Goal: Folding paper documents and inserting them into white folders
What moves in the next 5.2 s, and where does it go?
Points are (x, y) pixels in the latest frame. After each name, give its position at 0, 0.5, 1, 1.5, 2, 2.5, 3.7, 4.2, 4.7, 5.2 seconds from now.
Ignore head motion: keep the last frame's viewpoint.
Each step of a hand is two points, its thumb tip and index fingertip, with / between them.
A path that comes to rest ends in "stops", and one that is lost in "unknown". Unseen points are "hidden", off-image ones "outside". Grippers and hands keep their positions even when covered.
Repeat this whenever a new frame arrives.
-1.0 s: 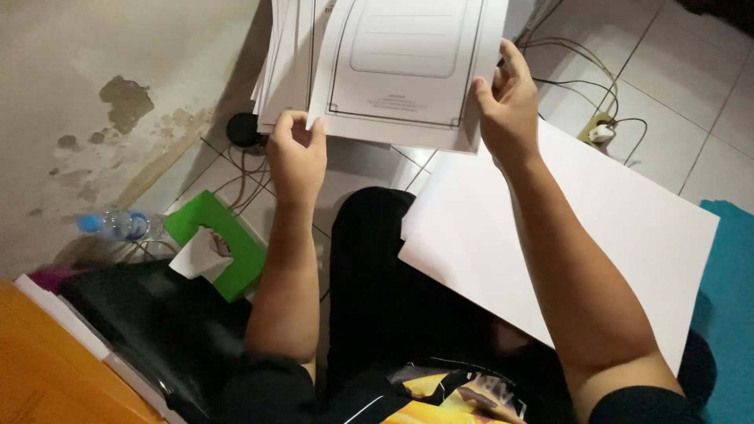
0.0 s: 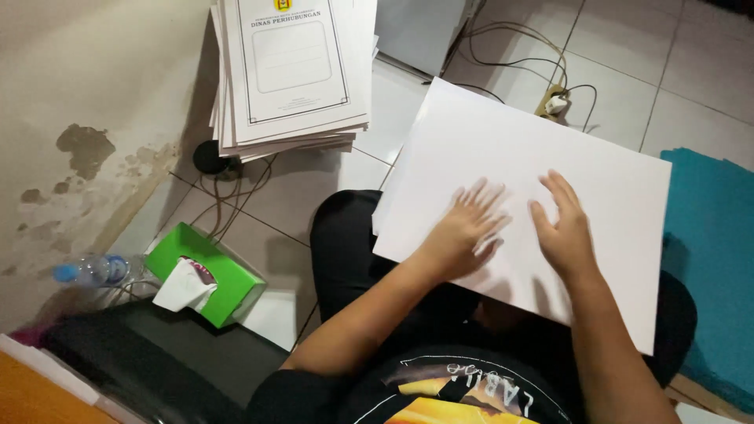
white printed folder: (524, 206) (531, 211) (531, 210) (559, 218) (556, 217) (500, 210) stops
left hand: (500, 243)/(508, 218) (556, 295)/(546, 249) (551, 250)/(543, 249) (584, 236)/(576, 241) (534, 240)/(536, 227) (541, 203)/(543, 182) (546, 197)/(543, 167) (537, 193)/(541, 166) (574, 159)/(569, 130) (566, 195)/(567, 166)
right hand: (534, 205)/(542, 179) (623, 309)/(649, 300) (633, 301)/(671, 290) (711, 311)/(713, 297) (577, 287)/(600, 268) (530, 288)/(547, 256) (549, 196)/(559, 168) (549, 188)/(558, 163) (542, 271)/(556, 241) (543, 256)/(554, 226)

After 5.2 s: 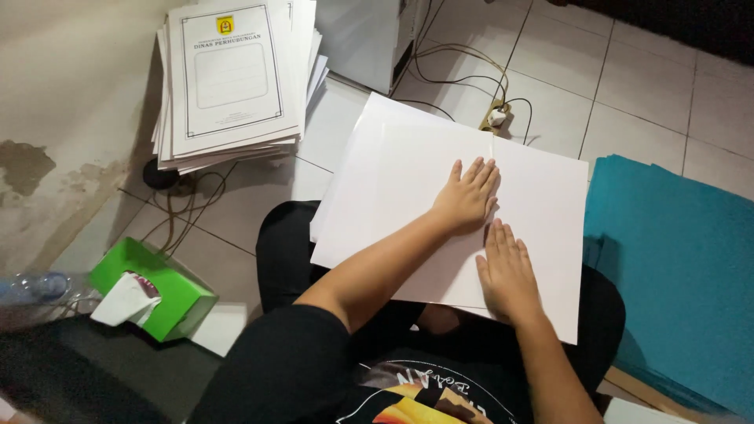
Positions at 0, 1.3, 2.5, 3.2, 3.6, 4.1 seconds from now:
white printed folder: (430, 212) (440, 196) (221, 79) stops
white printed folder: (542, 230) (542, 230) (542, 230) (463, 209) (464, 208) (467, 199)
left hand: (496, 199)/(497, 172) (349, 252)/(356, 216) (376, 211)/(369, 209) (445, 311)/(459, 271) (445, 318)/(446, 253) (438, 266)/(450, 255)
right hand: (477, 257)/(489, 229) (459, 249)/(452, 233) (409, 228)/(405, 224) (577, 295)/(589, 285) (586, 295)/(600, 275) (480, 277)/(496, 242)

